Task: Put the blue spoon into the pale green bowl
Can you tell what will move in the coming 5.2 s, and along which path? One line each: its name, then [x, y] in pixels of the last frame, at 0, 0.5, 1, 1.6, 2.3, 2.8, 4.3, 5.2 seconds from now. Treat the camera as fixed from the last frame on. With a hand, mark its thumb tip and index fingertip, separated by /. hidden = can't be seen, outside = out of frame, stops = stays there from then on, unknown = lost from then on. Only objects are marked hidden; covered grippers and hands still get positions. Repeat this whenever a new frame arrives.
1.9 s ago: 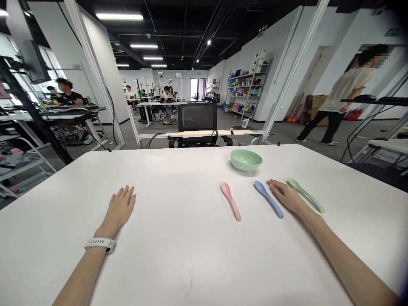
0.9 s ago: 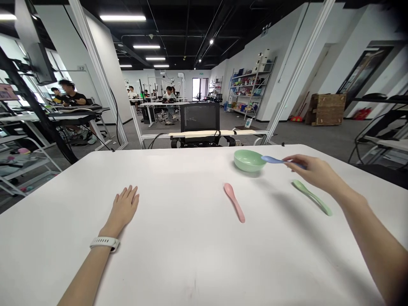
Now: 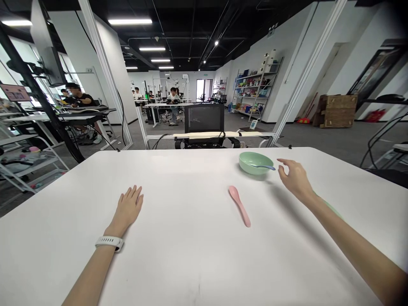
blue spoon: [263, 167] [263, 167] [263, 167] [261, 156] [316, 193] [276, 197] hidden [319, 198]
green spoon: [330, 207] [330, 207] hidden hidden [323, 205] [285, 206] [281, 204] [281, 204]
right hand: [279, 166]/[273, 161] [276, 193]/[270, 189] [267, 160]/[264, 162] [262, 156]/[260, 156] [313, 195]/[320, 202] [272, 199]/[289, 203] unknown

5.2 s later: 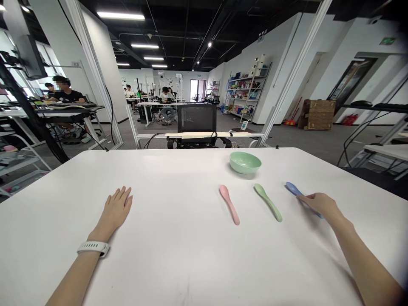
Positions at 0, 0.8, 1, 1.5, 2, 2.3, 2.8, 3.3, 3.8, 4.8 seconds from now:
blue spoon: [301, 196] [298, 193] [297, 193] [297, 193] [297, 193] [297, 193] [291, 167] [246, 162] [255, 166] [252, 165]

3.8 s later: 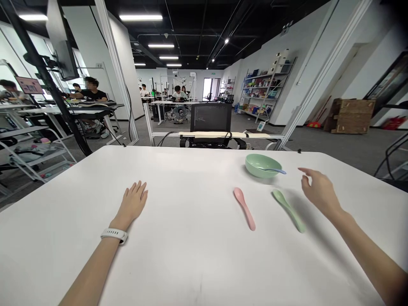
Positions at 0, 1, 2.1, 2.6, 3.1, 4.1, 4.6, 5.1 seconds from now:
blue spoon: [273, 170] [269, 169] [322, 207] [328, 208] stops
green spoon: [288, 209] [288, 209] [288, 209] [288, 209] [286, 208] [276, 201] [277, 203] [247, 197]
pink spoon: [245, 208] [245, 208] [245, 208] [245, 208] [245, 208] [281, 204] [283, 209] [282, 208]
right hand: [301, 176]/[293, 170] [271, 165]/[274, 170] [321, 207]/[325, 209] [327, 203]/[328, 207] [281, 205]/[295, 212] [280, 208]/[280, 209] [277, 205]/[282, 208] [252, 203]/[247, 205]

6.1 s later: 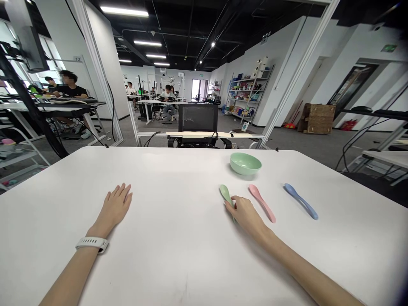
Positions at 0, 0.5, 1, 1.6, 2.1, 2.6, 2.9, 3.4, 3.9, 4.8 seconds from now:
right hand: [229, 202]/[234, 210] [234, 190]/[237, 196] [262, 189]/[267, 193] [261, 202]/[270, 206] [261, 201]/[270, 205] [259, 201]/[270, 205] [261, 200]/[270, 204] [260, 200]/[270, 204] [262, 186]/[269, 193] [263, 188]/[257, 185]

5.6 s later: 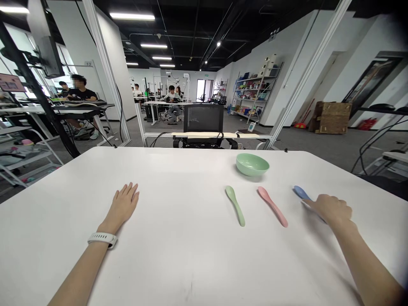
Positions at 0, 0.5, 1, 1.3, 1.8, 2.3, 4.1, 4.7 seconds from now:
blue spoon: [308, 200] [305, 182] [255, 165] [256, 167] [262, 168] [262, 168] [248, 191] [302, 196]
green spoon: [235, 205] [235, 205] [235, 205] [235, 205] [235, 205] [235, 205] [252, 195] [303, 200]
right hand: [301, 196]/[308, 201] [305, 183]/[302, 186] [259, 162]/[259, 167] [257, 163]/[256, 167] [283, 187]/[274, 183] [285, 181]/[278, 177] [252, 190]/[256, 199] [300, 198]/[305, 202]

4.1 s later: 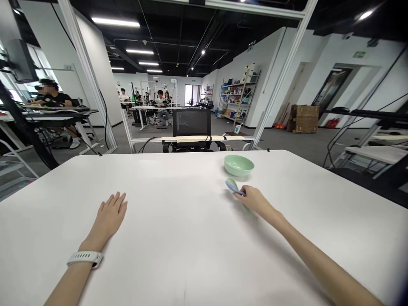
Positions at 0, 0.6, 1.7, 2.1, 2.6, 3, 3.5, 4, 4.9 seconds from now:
blue spoon: [237, 191] [285, 192] [288, 187] [229, 205] [225, 205] stops
green spoon: [240, 195] [285, 196] [291, 199] stops
right hand: [240, 190]/[245, 198] [283, 194]/[287, 197] [280, 186]/[283, 188] [228, 202]/[230, 206] [221, 206]/[232, 211] [222, 197]/[231, 209] [261, 186]/[254, 182] [258, 190]/[251, 187] [258, 190]/[251, 186]

